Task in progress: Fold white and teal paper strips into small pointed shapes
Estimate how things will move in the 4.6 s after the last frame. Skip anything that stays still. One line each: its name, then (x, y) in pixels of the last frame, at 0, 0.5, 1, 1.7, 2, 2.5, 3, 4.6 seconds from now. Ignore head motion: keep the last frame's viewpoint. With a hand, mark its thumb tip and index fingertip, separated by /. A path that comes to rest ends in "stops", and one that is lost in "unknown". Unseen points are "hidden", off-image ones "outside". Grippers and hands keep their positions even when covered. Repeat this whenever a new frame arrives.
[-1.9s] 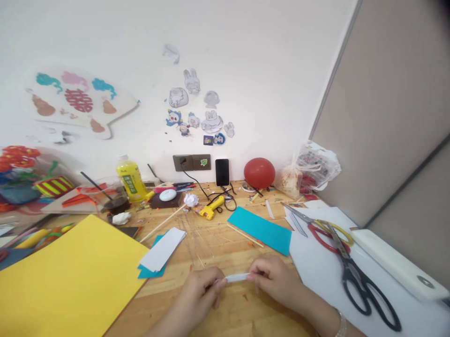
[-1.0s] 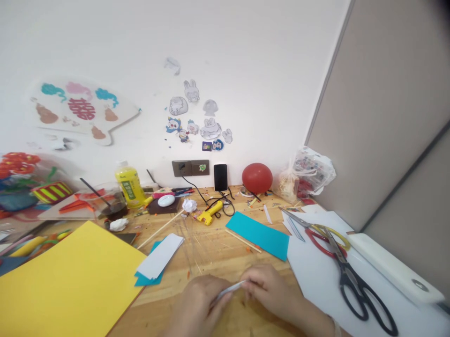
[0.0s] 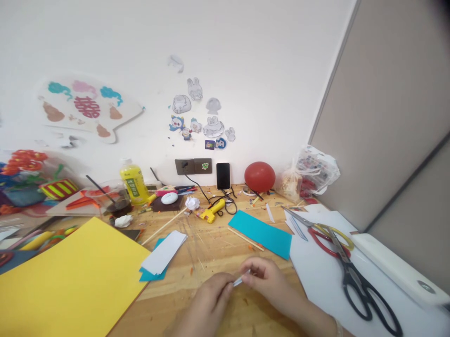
white paper strip folded to pointed ends: (240, 279) (238, 283) (239, 279) (240, 278) (242, 278) (237, 283) (236, 275) (210, 269)
left hand: (233, 284)/(242, 289) (235, 280)/(243, 287) (237, 281)/(238, 303) (235, 286)/(245, 288) (234, 293)/(242, 282) (228, 287)/(224, 309) (224, 276)/(227, 291) (210, 256)/(218, 266)
right hand: (242, 276)/(240, 274) (243, 279)/(237, 272) (243, 280)/(236, 268) (243, 282)/(238, 275) (244, 282)/(239, 277) (244, 280)/(243, 290) (248, 270)/(246, 280) unknown

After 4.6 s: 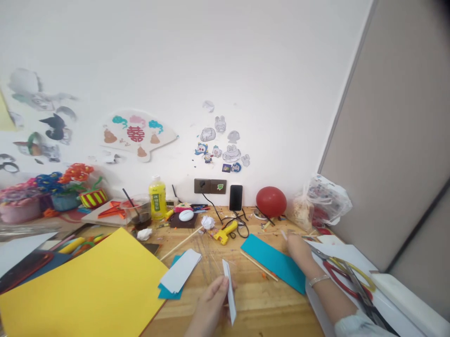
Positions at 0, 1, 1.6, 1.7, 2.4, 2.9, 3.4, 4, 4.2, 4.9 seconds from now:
white paper strip folded to pointed ends: (229, 291) (238, 292) (239, 296) (238, 296) (236, 294) (283, 259) (287, 262) stops
white rectangular paper strip: (181, 270) (181, 270) (181, 270) (181, 270) (181, 270) (189, 261) (188, 260) (243, 275) stops
left hand: (229, 278)/(234, 291) (238, 286)/(239, 302) (241, 289)/(240, 304) (241, 289)/(239, 304) (226, 277)/(229, 278) (187, 272)/(183, 278) (181, 269)/(183, 270) (235, 298)/(243, 286) (232, 292)/(238, 280) (229, 280)/(227, 272)

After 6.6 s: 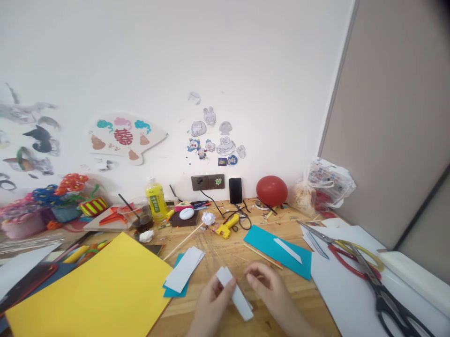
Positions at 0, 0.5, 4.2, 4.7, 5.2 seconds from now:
white rectangular paper strip: (235, 293) (240, 303) hidden hidden (235, 283)
left hand: (237, 279)/(237, 284) (248, 291)/(249, 305) unknown
right hand: (246, 276)/(245, 277) (246, 278)/(246, 285) (248, 203)/(240, 201) (241, 205)/(233, 201) (239, 275)/(240, 281)

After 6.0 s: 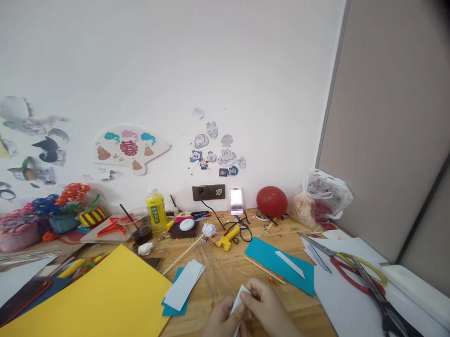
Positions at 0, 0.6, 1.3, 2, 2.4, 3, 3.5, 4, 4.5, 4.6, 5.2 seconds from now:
white rectangular paper strip: (239, 302) (237, 302) (236, 309) (244, 303) (244, 301) (243, 308) (240, 308) (241, 309) (242, 313) (242, 313) (239, 330)
left hand: (243, 300)/(242, 317) (242, 298)/(242, 317) (244, 297)/(247, 318) (245, 303)/(243, 326) (248, 313)/(238, 329) (249, 314)/(240, 331) (250, 306)/(240, 324) (247, 305)/(237, 328) (248, 308)/(239, 331) (248, 308)/(239, 331) (247, 307)/(235, 332)
right hand: (239, 292)/(248, 301) (239, 294)/(243, 303) (239, 295)/(244, 304) (249, 275)/(259, 296) (249, 276)/(260, 297) (246, 280)/(255, 297) (244, 283)/(252, 300) (244, 288)/(249, 298) (246, 282)/(251, 304) (247, 280)/(253, 304) (244, 290)/(257, 310)

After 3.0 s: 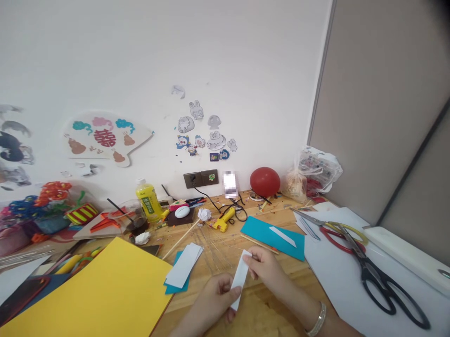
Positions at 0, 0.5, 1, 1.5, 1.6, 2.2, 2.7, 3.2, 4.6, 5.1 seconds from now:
white rectangular paper strip: (240, 279) (236, 280) (238, 281) (239, 284) (239, 283) (236, 298) (237, 285) (241, 283) (244, 272) (246, 273)
left hand: (245, 284)/(238, 298) (245, 277)/(238, 292) (243, 277)/(235, 296) (244, 279)/(237, 298) (244, 279)/(237, 298) (243, 278)/(233, 299) (227, 267)/(232, 262) (242, 277)/(234, 292) stops
right hand: (241, 256)/(251, 268) (239, 259)/(247, 272) (239, 262)/(245, 271) (241, 258)/(247, 275) (242, 256)/(249, 275) (239, 264)/(252, 280) (243, 254)/(255, 269) (246, 252)/(256, 269) unknown

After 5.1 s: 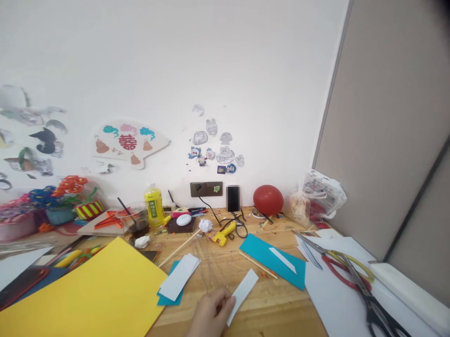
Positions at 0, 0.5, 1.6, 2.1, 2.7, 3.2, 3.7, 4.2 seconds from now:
white rectangular paper strip: (243, 295) (230, 274) (229, 269) (233, 266) (231, 268) (234, 264) (239, 247) (238, 245)
white paper rose on a wooden stick: (205, 226) (205, 226) (205, 226) (205, 221) (178, 240) (210, 264) (232, 268) (237, 269)
left hand: (236, 297)/(232, 313) (227, 281)/(227, 296) (224, 281)/(229, 280) (164, 266)/(177, 256) (173, 261)/(181, 253) (186, 265)/(191, 262) (185, 267)/(192, 262) (189, 269)/(195, 264)

